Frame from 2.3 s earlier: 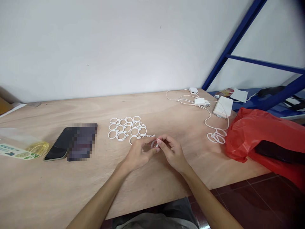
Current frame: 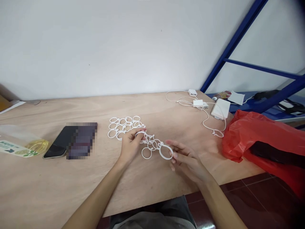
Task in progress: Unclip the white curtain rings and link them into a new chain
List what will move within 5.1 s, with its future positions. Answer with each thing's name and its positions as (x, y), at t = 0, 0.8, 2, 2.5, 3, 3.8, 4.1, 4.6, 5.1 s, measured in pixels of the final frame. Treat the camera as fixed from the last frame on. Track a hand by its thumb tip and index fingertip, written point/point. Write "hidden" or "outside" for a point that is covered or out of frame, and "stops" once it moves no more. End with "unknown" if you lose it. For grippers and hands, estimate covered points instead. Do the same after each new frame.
white curtain ring: (166, 151) (183, 137) (191, 141) (191, 141) (191, 141) (191, 141) (191, 141) (191, 141) (182, 138)
white curtain ring: (141, 136) hidden (144, 145) (148, 148) (149, 149) (148, 148) (147, 149) (151, 146) (152, 147)
left hand: (144, 133)/(147, 130) (177, 137)/(182, 134) (147, 146)/(146, 138) (152, 149)/(149, 141) (155, 152)/(150, 140) (155, 152)/(153, 139) (154, 153)/(152, 138) (150, 148)/(149, 138) (144, 145)/(145, 135)
right hand: (173, 153)/(166, 143) (185, 142)/(185, 132) (148, 140)/(145, 137) (151, 140)/(148, 141) (153, 140)/(151, 142) (153, 139)/(150, 141) (152, 140)/(151, 143) (160, 136)/(158, 134) (181, 142)/(178, 141)

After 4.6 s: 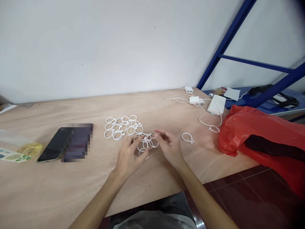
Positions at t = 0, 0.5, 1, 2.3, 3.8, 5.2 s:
white curtain ring: (187, 137) (178, 135) (141, 137) (147, 147) (152, 149) hidden
white curtain ring: (214, 129) (214, 129) (214, 129) (214, 129) (214, 129) (144, 144)
left hand: (147, 146)/(146, 136) (141, 144)/(142, 133) (141, 141)/(143, 144) (152, 151)/(150, 153) (145, 148)/(147, 136) (151, 150)/(150, 141)
right hand: (156, 134)/(154, 132) (178, 139)/(175, 138) (143, 142)/(146, 138) (147, 138)/(147, 144) (192, 130)/(194, 124) (145, 141)/(144, 139)

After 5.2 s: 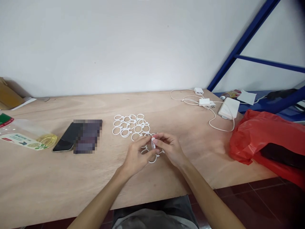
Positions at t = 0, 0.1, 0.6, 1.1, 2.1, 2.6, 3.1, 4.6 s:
pile of white curtain rings: (131, 127) (131, 127) (131, 127) (131, 127) (137, 132) (140, 131) (135, 132) (142, 136)
left hand: (158, 149)/(158, 140) (158, 149)/(158, 142) (158, 149)/(159, 147) (154, 146)/(155, 136) (121, 134)/(119, 126) (133, 123)/(129, 117) (118, 120)/(122, 117) (123, 160)/(120, 143)
right hand: (153, 140)/(152, 138) (153, 139)/(151, 138) (154, 140)/(153, 141) (159, 134)/(156, 135) (153, 141)/(149, 139) (148, 146)/(148, 141) (131, 139)/(133, 128) (172, 151)/(172, 136)

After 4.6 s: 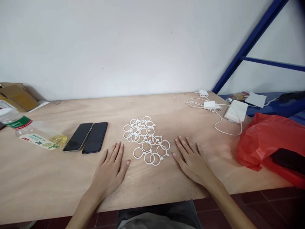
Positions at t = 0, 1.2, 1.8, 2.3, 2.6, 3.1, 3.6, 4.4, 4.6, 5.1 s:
pile of white curtain rings: (146, 139) (146, 139) (146, 139) (141, 136) (145, 139) (175, 134) (185, 128) stops
white curtain ring: hidden hidden hidden hidden hidden hidden hidden (159, 129) (160, 132) (167, 141)
left hand: (127, 162)/(124, 145) (117, 148)/(114, 135) (127, 160)/(125, 143) (126, 159)/(124, 143) (139, 151)/(131, 129) (183, 145)/(175, 126) (164, 120)/(158, 111) (157, 134)/(161, 127) (159, 137)/(164, 129) (167, 143)/(171, 140)
right hand: (175, 154)/(175, 140) (175, 154)/(175, 140) (175, 155)/(175, 140) (136, 139)/(137, 126) (163, 141)/(164, 131) (184, 154)/(184, 142) (188, 154)/(187, 141) (164, 132)/(160, 127) (164, 132)/(163, 130) (171, 141)/(166, 135)

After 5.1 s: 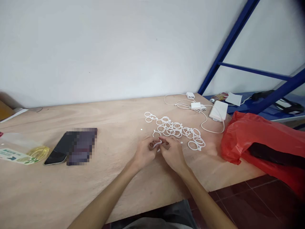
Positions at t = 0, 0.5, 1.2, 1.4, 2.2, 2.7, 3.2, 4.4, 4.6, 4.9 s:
white curtain ring: (158, 144) (147, 166) (149, 159) (151, 162) (162, 158) (162, 154) stops
white curtain ring: (175, 143) (175, 143) (175, 143) (175, 143) (176, 143) (158, 145) (147, 163) (161, 177) (163, 163) (170, 161)
left hand: (158, 145)/(161, 143) (147, 161)/(145, 171) (150, 150)/(149, 159) (152, 152)/(150, 162) (165, 162)/(167, 163) (156, 146)/(157, 149) (151, 166)/(146, 175) (157, 171)/(152, 189) (158, 163)/(160, 168) (161, 161)/(160, 164)
right hand: (161, 143)/(157, 137) (144, 168)/(147, 168) (152, 149)/(156, 162) (155, 152)/(159, 165) (174, 146)/(174, 143) (162, 153)/(159, 151) (150, 165)/(152, 165) (165, 171)/(163, 186) (165, 165)/(168, 178) (169, 141)/(171, 141)

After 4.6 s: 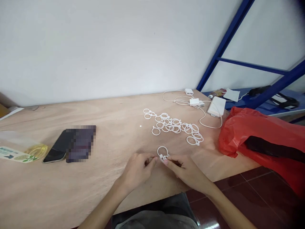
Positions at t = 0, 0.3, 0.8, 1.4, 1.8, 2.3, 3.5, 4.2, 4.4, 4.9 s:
white curtain ring: (163, 158) (169, 156) stops
white curtain ring: (156, 131) (156, 131) (144, 136) (152, 193) (155, 180) (153, 159) hidden (149, 160) stops
white curtain ring: hidden hidden hidden hidden hidden hidden (141, 163) (147, 172) (149, 171) (158, 160)
left hand: (157, 158)/(159, 163) (161, 156)/(159, 160) (140, 139)/(141, 138) (154, 187)/(145, 208) (149, 167)/(143, 185) (158, 162)/(154, 172) (143, 157)/(142, 168) (144, 163)/(140, 179) (141, 159)/(136, 174) (157, 162)/(157, 169)
right hand: (164, 160)/(167, 172) (168, 137)/(169, 137) (145, 137)/(146, 140) (152, 186)/(158, 203) (160, 165)/(160, 185) (167, 140)/(165, 141) (139, 158)/(145, 169) (150, 161)/(157, 174) (157, 156)/(161, 171) (165, 135)/(165, 137)

